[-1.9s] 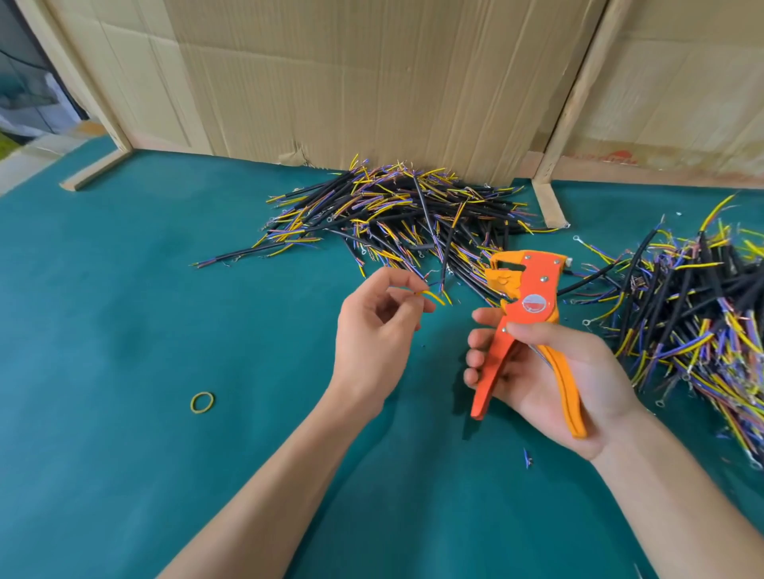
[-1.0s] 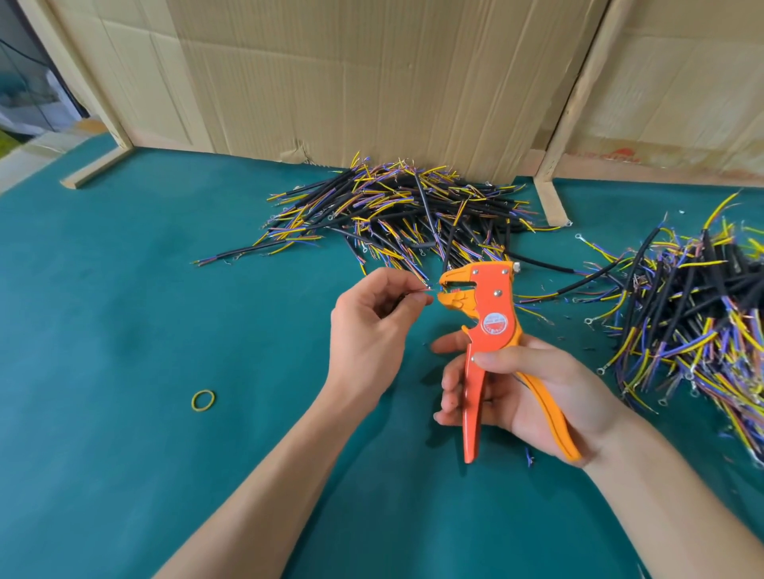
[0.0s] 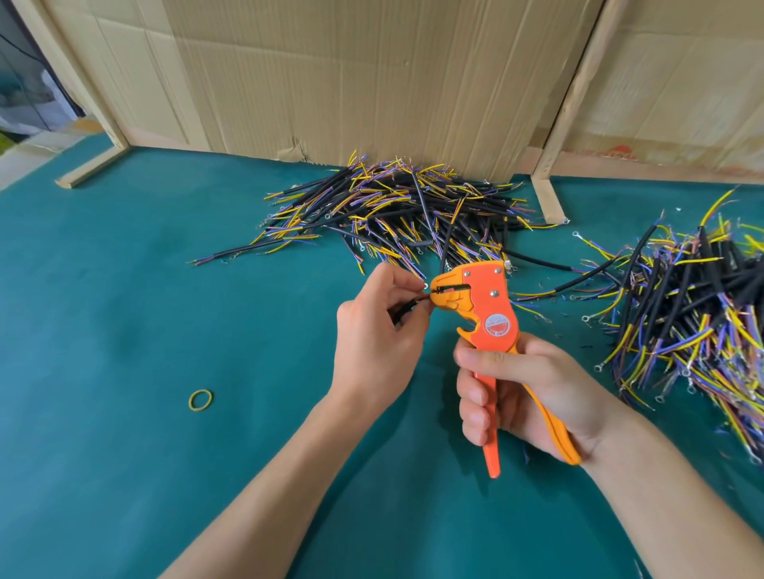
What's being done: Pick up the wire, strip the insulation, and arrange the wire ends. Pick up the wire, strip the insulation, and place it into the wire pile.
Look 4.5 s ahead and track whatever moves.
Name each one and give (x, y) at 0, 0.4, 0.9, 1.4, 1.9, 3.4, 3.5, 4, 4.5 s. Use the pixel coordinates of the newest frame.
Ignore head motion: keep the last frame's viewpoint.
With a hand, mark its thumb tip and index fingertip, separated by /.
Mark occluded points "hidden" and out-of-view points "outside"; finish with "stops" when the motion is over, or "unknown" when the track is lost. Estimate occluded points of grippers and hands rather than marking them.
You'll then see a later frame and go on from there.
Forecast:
orange wire stripper: (497, 337) (517, 320) (545, 312) (565, 312) (562, 307) (588, 294) (583, 296) (548, 305) (522, 325)
black cable with colored leads: (399, 312) (403, 311) (411, 307) (538, 279) (689, 245) stops
black cable with colored leads: hidden hidden hidden hidden hidden (445, 335) (439, 334) (439, 325) (421, 287)
left hand: (426, 302)/(421, 295) (416, 302)/(427, 298) (424, 298)/(446, 280) (691, 165)/(669, 171) (447, 261)/(442, 269) (467, 268)/(477, 270) (462, 268)/(471, 270) (457, 258)/(468, 256) (384, 249)/(384, 246)
right hand: (452, 360)/(467, 372) (461, 332)/(511, 358) (507, 323)/(486, 318) (528, 328)/(501, 315) (529, 316)/(495, 305) (550, 317)/(514, 272) (546, 319)/(510, 273) (519, 327)/(482, 289) (502, 354)/(449, 333)

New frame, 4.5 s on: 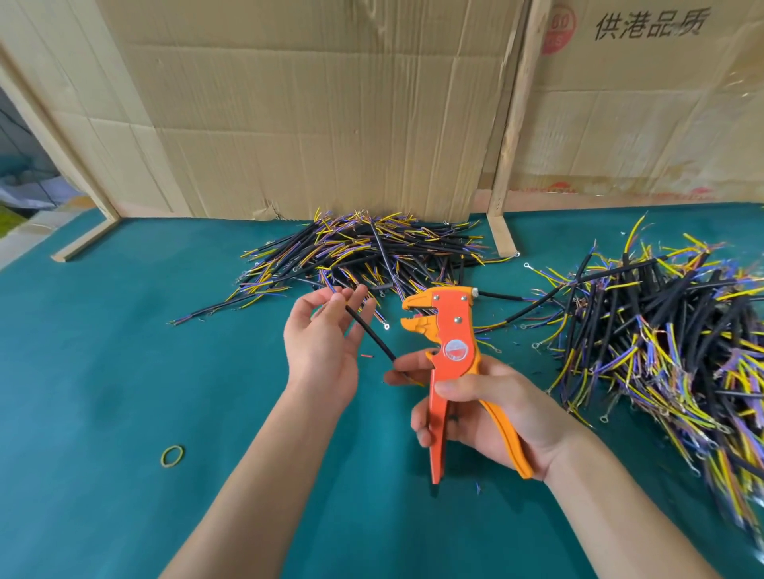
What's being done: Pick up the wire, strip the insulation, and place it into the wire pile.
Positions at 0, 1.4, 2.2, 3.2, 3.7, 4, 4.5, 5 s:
orange wire stripper: (455, 361) (437, 359) (435, 361) (436, 360) (437, 362) stops
black cable with colored leads: (369, 332) (351, 369) (345, 374) (352, 365) (347, 360) (351, 363) (354, 362) (355, 356)
left hand: (339, 298)/(337, 296) (371, 343)/(376, 347) (365, 342)/(370, 346) (365, 344)/(364, 349) (363, 338)/(365, 349) (359, 340)/(369, 341) (362, 340)/(373, 343) (367, 341)/(368, 337)
right hand: (433, 390)/(395, 373) (435, 397)/(401, 355) (427, 386)/(397, 354) (428, 384)/(396, 355) (426, 388)/(397, 359) (420, 389)/(395, 362) (416, 396)/(390, 366) (411, 385)/(418, 395)

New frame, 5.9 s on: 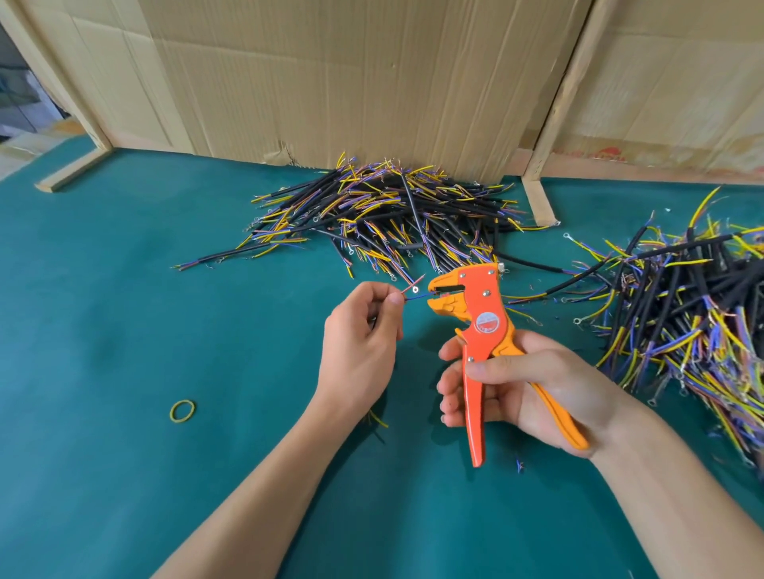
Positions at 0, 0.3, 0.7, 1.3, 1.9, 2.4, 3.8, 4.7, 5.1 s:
orange wire stripper: (487, 334) (489, 334) (492, 335) (506, 322) (531, 318) (533, 316) (591, 296) (601, 292) (610, 292)
black cable with colored leads: (375, 322) (377, 322) (376, 321) (377, 320) (560, 144) hidden hidden hidden hidden
black cable with colored leads: hidden hidden hidden hidden hidden hidden (448, 284) (493, 322) (497, 320)
left hand: (393, 294)/(402, 308) (396, 294)/(404, 310) (396, 294)/(404, 310) (396, 298)/(402, 311) (581, 146)/(582, 157) (547, 221)/(549, 213) (440, 328)/(446, 331) (457, 411)/(449, 407) (449, 403)/(446, 414)
right hand: (462, 376)/(438, 361) (456, 373)/(451, 364) (458, 363)/(465, 370) (467, 363)/(460, 347) (492, 339)/(475, 327) (491, 337)/(481, 331) (566, 305)/(518, 293) (575, 308)/(522, 273) (579, 307)/(527, 267)

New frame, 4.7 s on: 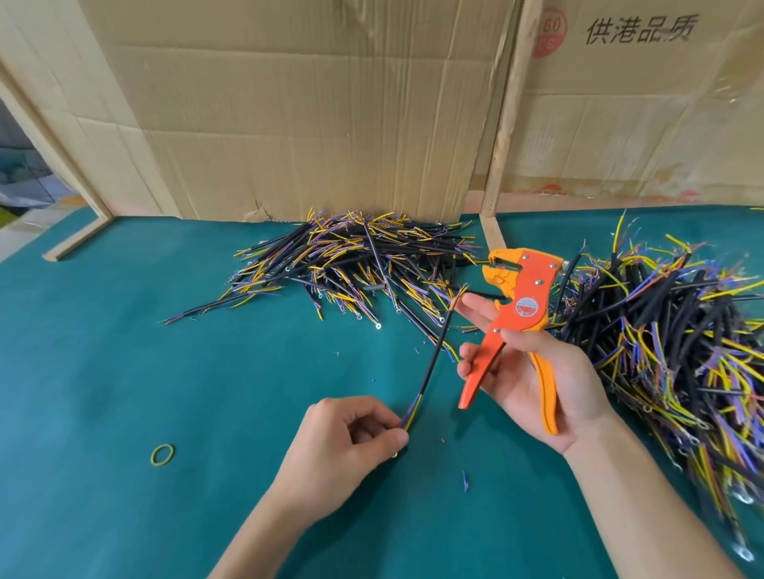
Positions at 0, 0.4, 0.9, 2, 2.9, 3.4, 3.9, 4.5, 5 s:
orange wire stripper: (523, 319) (528, 319) (529, 316) (484, 331) (449, 319) (404, 344) (402, 349) (408, 343) (394, 341)
black cable with colored leads: (436, 352) (439, 350) (439, 349) (381, 364) (358, 353) (325, 338) stops
left hand: (406, 437)/(401, 433) (399, 429)/(399, 441) (394, 429)/(392, 436) (396, 357)/(410, 358) (383, 338)/(376, 341) (348, 317)/(350, 323) (350, 321)/(351, 329) (354, 324)/(357, 321) (348, 316)/(351, 327)
right hand: (499, 335)/(459, 306) (501, 334)/(461, 301) (504, 328)/(468, 297) (451, 344)/(429, 326) (423, 331)/(404, 321) (374, 365)/(358, 368) (379, 375)/(366, 373) (377, 347)/(390, 372) (372, 361)/(362, 363)

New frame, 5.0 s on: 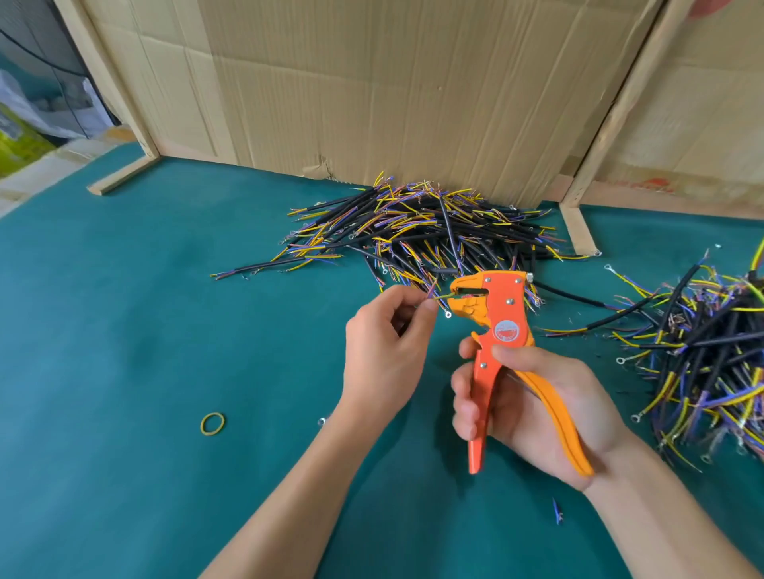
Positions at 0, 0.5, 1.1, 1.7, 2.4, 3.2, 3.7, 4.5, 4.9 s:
left hand: (430, 301)/(433, 314) (416, 294)/(420, 309) (432, 307)/(438, 316) (435, 314)/(445, 315) (431, 314)/(438, 306) (421, 312)/(427, 307) (425, 306)/(437, 301) (415, 297)/(429, 298) (420, 302)/(433, 303)
right hand: (485, 364)/(454, 360) (483, 339)/(445, 333) (461, 391)/(458, 368) (467, 359)/(514, 380) (474, 375)/(465, 352) (468, 378)/(458, 355) (467, 380)/(456, 355) (464, 385)/(447, 364) (462, 388)/(448, 372)

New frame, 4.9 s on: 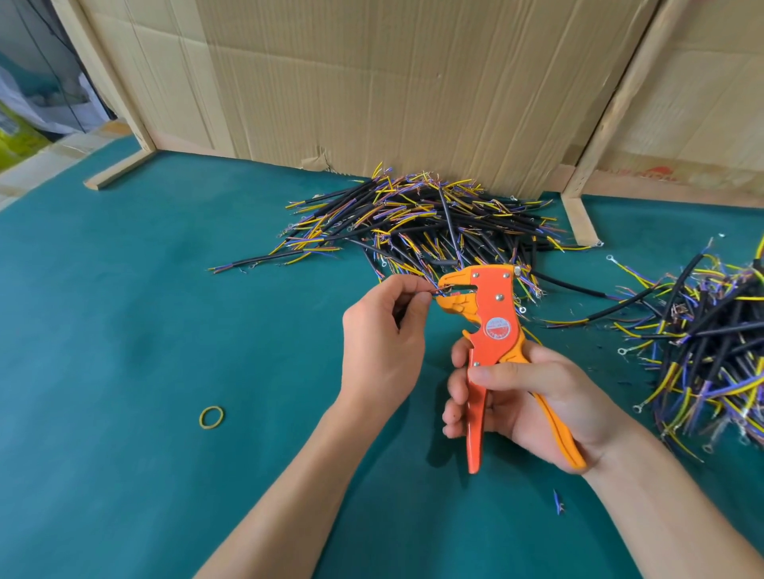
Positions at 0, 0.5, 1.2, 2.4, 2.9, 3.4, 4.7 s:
orange wire stripper: (497, 340) (505, 337) (497, 339) (519, 332) (553, 355) (559, 326) (540, 322)
black cable with colored leads: (400, 314) (401, 314) (393, 306) (402, 319) (522, 372) hidden hidden
left hand: (419, 293)/(432, 294) (422, 295)/(435, 295) (411, 292)/(425, 290) (435, 303)/(438, 291) (574, 267)/(577, 274) (483, 247)/(470, 244) (449, 378)/(468, 357)
right hand: (461, 379)/(448, 364) (466, 360)/(461, 363) (461, 376)/(452, 361) (465, 354)/(514, 371) (489, 344)/(483, 326) (511, 333)/(500, 318) (506, 347)/(469, 318)

